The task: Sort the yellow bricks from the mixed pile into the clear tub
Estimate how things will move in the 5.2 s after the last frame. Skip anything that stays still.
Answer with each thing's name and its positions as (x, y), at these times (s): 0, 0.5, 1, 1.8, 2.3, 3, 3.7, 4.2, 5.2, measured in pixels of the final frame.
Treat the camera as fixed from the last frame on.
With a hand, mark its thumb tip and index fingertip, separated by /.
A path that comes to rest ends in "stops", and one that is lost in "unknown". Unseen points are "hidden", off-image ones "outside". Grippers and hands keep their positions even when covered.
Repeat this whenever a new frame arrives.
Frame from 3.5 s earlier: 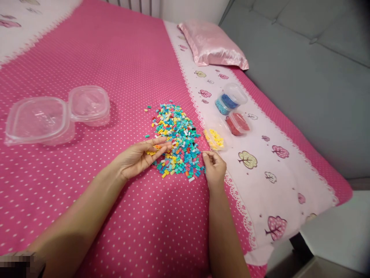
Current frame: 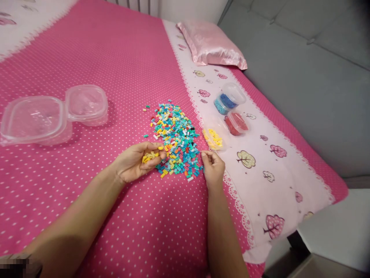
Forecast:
handful of yellow bricks: (150, 157) (153, 159) (153, 161) (154, 163) (147, 157) (147, 159) (148, 162) (154, 156) (165, 177)
left hand: (158, 150)/(162, 151) (169, 168)/(169, 169) (159, 175)/(164, 171) (165, 172)/(167, 174) (155, 151)/(161, 152) (164, 171)/(163, 171) (165, 158)/(162, 160) (153, 143)/(167, 145) (153, 168)/(172, 145)
right hand: (204, 153)/(201, 153) (203, 153)/(202, 153) (203, 153)/(202, 153) (203, 153)/(202, 153) (203, 153)/(202, 153) (203, 153)/(202, 152) (204, 153)/(202, 152) (204, 153)/(202, 152) (184, 166)/(170, 152)

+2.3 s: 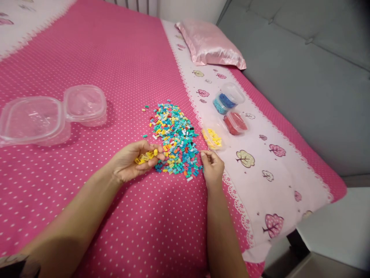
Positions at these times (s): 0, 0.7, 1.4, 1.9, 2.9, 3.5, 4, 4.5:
handful of yellow bricks: (146, 158) (146, 160) (147, 162) (153, 157) (164, 177) (222, 142) hidden hidden
left hand: (154, 151)/(160, 152) (164, 171)/(162, 171) (164, 158)/(161, 160) (152, 143)/(165, 145) (152, 168)/(171, 145) (131, 143)/(143, 121) (147, 139)/(148, 127) (171, 164)/(171, 159)
right hand: (203, 153)/(201, 152) (203, 153)/(201, 152) (203, 153)/(201, 152) (203, 153)/(201, 152) (183, 166)/(169, 152) (245, 137)/(228, 129) (255, 121)/(231, 112) (182, 154)/(176, 153)

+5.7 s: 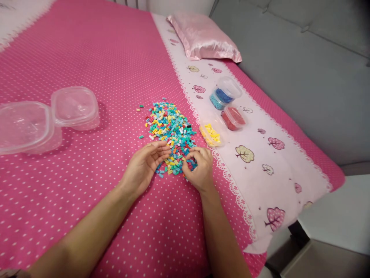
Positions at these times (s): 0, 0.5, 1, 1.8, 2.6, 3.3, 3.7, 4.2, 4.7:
handful of pale and bright yellow bricks: hidden hidden (175, 157) (159, 151) (164, 156) (160, 150) (160, 151) (172, 161) (173, 159)
left hand: (159, 144)/(166, 144) (164, 147)/(181, 149) (158, 144)/(180, 148) (141, 136)/(164, 139) (148, 140)/(171, 142) (140, 136)/(164, 137) (139, 137)/(164, 138) (155, 145)/(178, 148) (154, 143)/(178, 147)
right hand: (186, 161)/(187, 160) (192, 157)/(191, 158) (185, 159)/(183, 153) (183, 162)/(182, 159) (184, 158)/(182, 157) (180, 162)/(180, 162) (178, 163)/(178, 162) (186, 159)/(185, 157) (185, 159)/(185, 157)

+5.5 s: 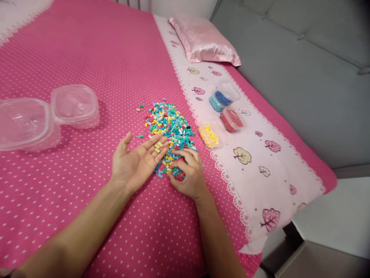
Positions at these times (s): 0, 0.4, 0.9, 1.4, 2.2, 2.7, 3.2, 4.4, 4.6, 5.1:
handful of pale and bright yellow bricks: (158, 148) (159, 148) (165, 153) (179, 161) (154, 154) (156, 156) (169, 165) (155, 161) (152, 161) (146, 159)
left hand: (135, 134)/(160, 135) (135, 135)/(161, 136) (142, 137)/(167, 139) (160, 149)/(183, 152) (154, 146)/(157, 142) (158, 149)/(165, 145) (167, 155)/(179, 153) (167, 165)/(164, 165) (167, 163)/(163, 163) (152, 151)/(155, 153)
right hand: (171, 172)/(170, 168) (171, 173)/(169, 167) (179, 165)/(177, 161) (179, 164)/(179, 155) (174, 165)/(172, 161) (180, 162)/(180, 160) (182, 163)/(181, 158) (177, 165)/(174, 161) (174, 167)/(171, 163) (170, 168)/(168, 165)

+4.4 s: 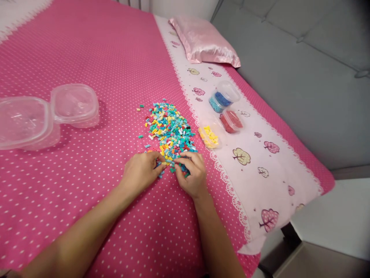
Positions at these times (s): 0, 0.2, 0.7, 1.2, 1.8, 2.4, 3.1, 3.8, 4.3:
handful of pale and bright yellow bricks: (155, 161) (153, 161) (146, 159) (148, 159) (150, 161) (165, 169) hidden hidden (147, 151)
left hand: (167, 165)/(164, 165) (168, 163)/(164, 163) (153, 151)/(155, 154) (151, 150)/(159, 153) (154, 153)/(161, 155) (168, 159)/(175, 160) (162, 156)/(162, 151) (164, 158)/(165, 155) (166, 148)/(163, 149)
right hand: (177, 165)/(174, 161) (174, 167)/(171, 163) (170, 168)/(168, 165) (172, 170)/(172, 167) (177, 169)/(173, 166) (179, 167)/(176, 159) (179, 163)/(176, 158) (173, 165)/(171, 155) (175, 164)/(171, 159)

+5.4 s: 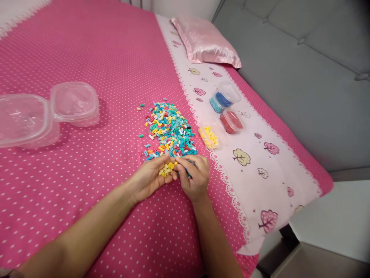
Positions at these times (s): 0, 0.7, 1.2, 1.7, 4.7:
handful of pale and bright yellow bricks: (167, 169) (144, 155) (144, 155) (151, 159) hidden
left hand: (169, 157)/(179, 161) (145, 143)/(152, 146) (146, 145)/(152, 146) (156, 150)/(162, 150) unknown
right hand: (181, 165)/(176, 159) (173, 162)/(165, 157) (168, 162)/(165, 158) (178, 160)/(173, 155) (179, 119)/(176, 118)

